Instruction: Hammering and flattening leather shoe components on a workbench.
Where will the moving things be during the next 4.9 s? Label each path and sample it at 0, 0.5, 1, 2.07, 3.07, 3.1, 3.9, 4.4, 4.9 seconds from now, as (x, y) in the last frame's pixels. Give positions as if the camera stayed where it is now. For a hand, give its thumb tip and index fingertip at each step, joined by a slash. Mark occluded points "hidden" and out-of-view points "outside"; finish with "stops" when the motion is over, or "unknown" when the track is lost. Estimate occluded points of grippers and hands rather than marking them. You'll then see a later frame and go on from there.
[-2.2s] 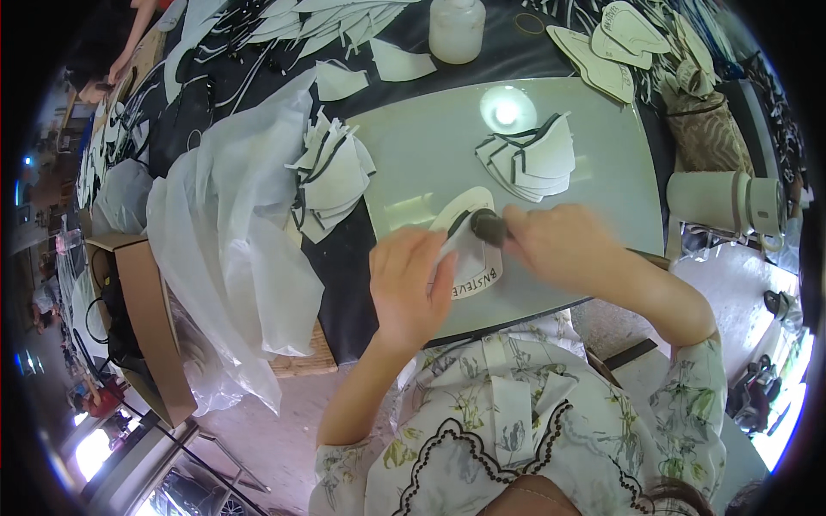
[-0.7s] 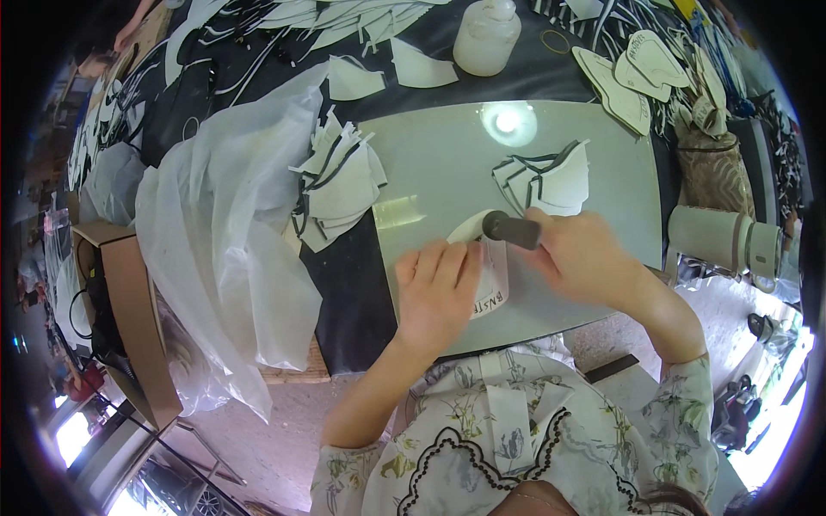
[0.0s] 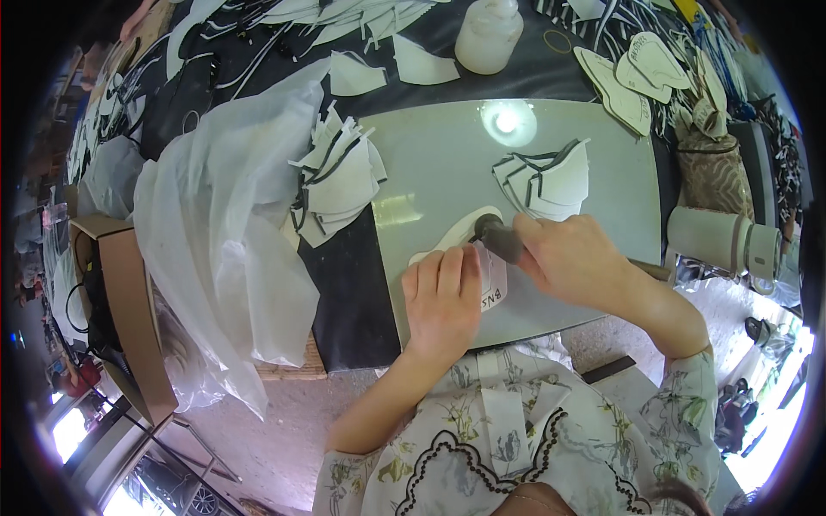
left hand: (469, 276)/(469, 251) (466, 280)/(466, 252) (466, 285)/(464, 255) (460, 247)/(453, 250) (458, 283)/(463, 255) (458, 284)/(463, 255) (466, 249)/(460, 247) (456, 250)/(457, 245) (465, 261)/(462, 244)

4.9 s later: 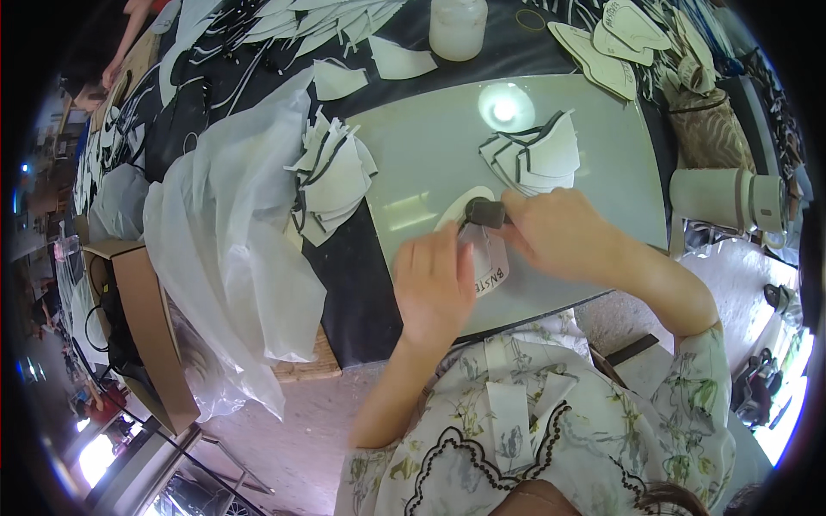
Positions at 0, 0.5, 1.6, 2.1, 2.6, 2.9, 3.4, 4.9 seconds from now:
hammer with wooden handle: (503, 215) (503, 217) (504, 226) (502, 224) (492, 241) (490, 235) (484, 242) (459, 257)
white leather piece with black trim: (476, 252) (480, 251) (476, 253) (475, 255) (475, 263) (471, 262) (469, 267) (458, 273)
left hand: (464, 245)/(457, 228) (462, 228)/(457, 227) (457, 263)/(459, 240) (456, 268)/(455, 249) (457, 277)/(454, 249) (456, 286)/(452, 260) (455, 293)/(451, 273) (449, 289)/(441, 284)
right hand: (497, 230)/(522, 216) (497, 232)/(523, 220) (492, 237)/(521, 223) (493, 238)/(522, 226) (484, 252)/(511, 235) (486, 251)/(514, 235) (490, 256)/(504, 233) (453, 277)/(477, 252)

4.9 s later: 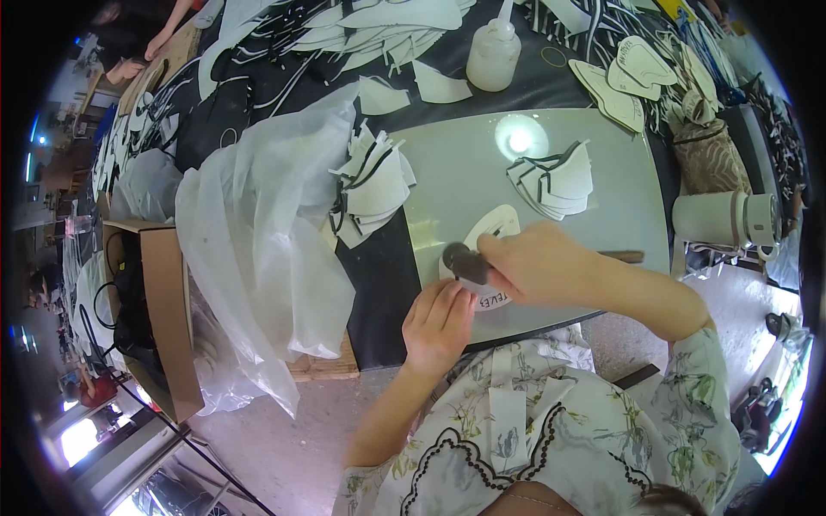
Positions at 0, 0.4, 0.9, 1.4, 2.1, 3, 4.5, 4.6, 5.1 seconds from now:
hammer with wooden handle: (487, 266) (537, 210) (521, 238) (535, 230) (619, 214) (613, 219) (526, 250) stops
white leather piece with black trim: (483, 283) (488, 268) (485, 262) (452, 221) (387, 185) stops
white leather piece with black trim: (570, 175) (570, 175) (570, 175) (570, 175) (571, 173) (482, 211) (487, 266) stops
left hand: (472, 298)/(467, 291) (466, 301)/(459, 293) (464, 291)/(453, 267) (415, 242)/(409, 241) (557, 178)/(544, 154) (475, 214)/(453, 184) (460, 273)/(446, 253) (459, 273)/(445, 254) (461, 277)/(457, 264)
right hand: (480, 284)/(503, 263) (515, 226)/(522, 214) (509, 263)/(517, 241) (517, 242)/(532, 237) (616, 187)/(603, 196) (606, 193)/(593, 197) (516, 254)/(511, 253) stops

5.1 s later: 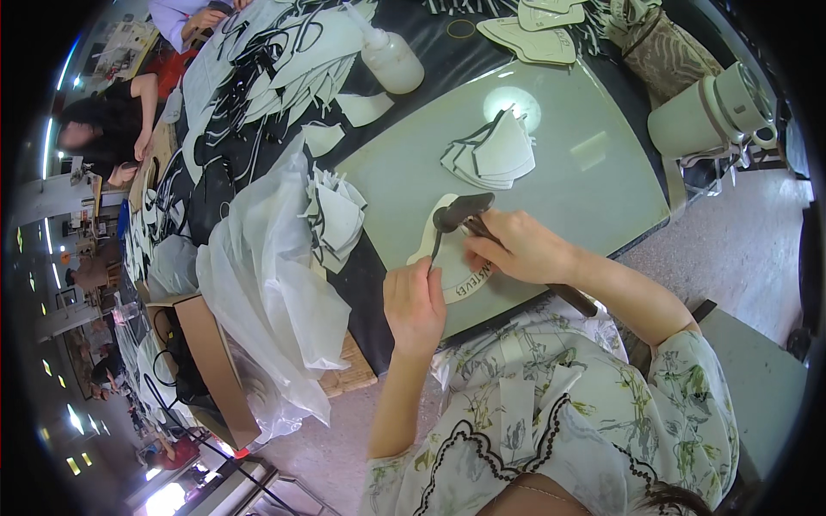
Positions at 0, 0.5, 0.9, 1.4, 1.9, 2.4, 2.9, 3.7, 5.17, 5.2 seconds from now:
hammer with wooden handle: (484, 230) (501, 196) (498, 215) (505, 218) (505, 218) (508, 220) (513, 222) (506, 231) (491, 232) (492, 232)
cream template with black lettering: (452, 255) (452, 255) (461, 252) (460, 250) (470, 263) (466, 258) stops
white leather piece with black trim: (453, 255) (455, 245) (465, 248) (461, 248) (464, 258) (466, 249) (470, 246) (469, 254) stops
left hand: (438, 271)/(427, 261) (488, 309)/(472, 267) (491, 284)/(461, 241) (467, 269)/(439, 233) (465, 275)/(433, 251) (473, 268)/(447, 241) (471, 257)/(455, 256) (472, 259)/(454, 256) (457, 281)/(444, 264) (459, 279)/(445, 263)
right hand: (471, 241)/(477, 232) (489, 215)/(505, 202) (490, 229)/(516, 214) (497, 229)/(522, 219) (495, 230)/(519, 219) (493, 218)/(496, 234) (497, 221)/(496, 234) (490, 234)/(488, 238) (487, 240)/(507, 222) (488, 242)/(507, 223)

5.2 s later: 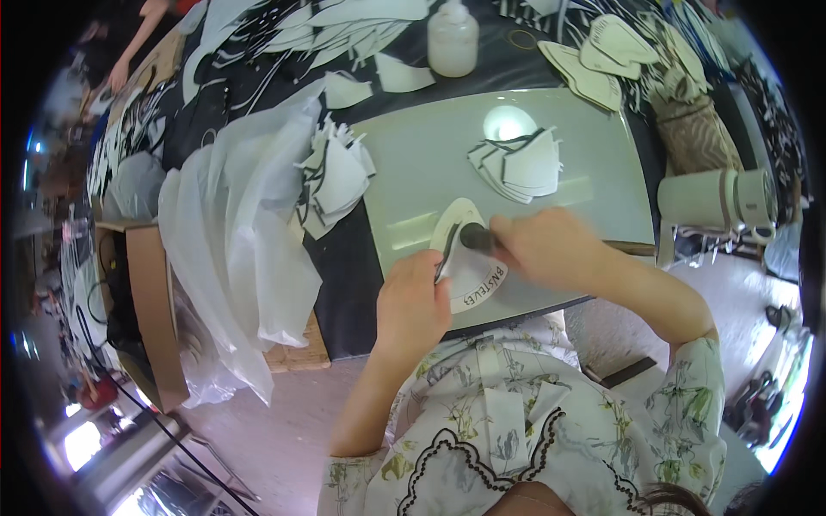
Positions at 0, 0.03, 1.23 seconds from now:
left hand: (444, 280)/(437, 259) (447, 279)/(438, 258) (456, 254)/(455, 237)

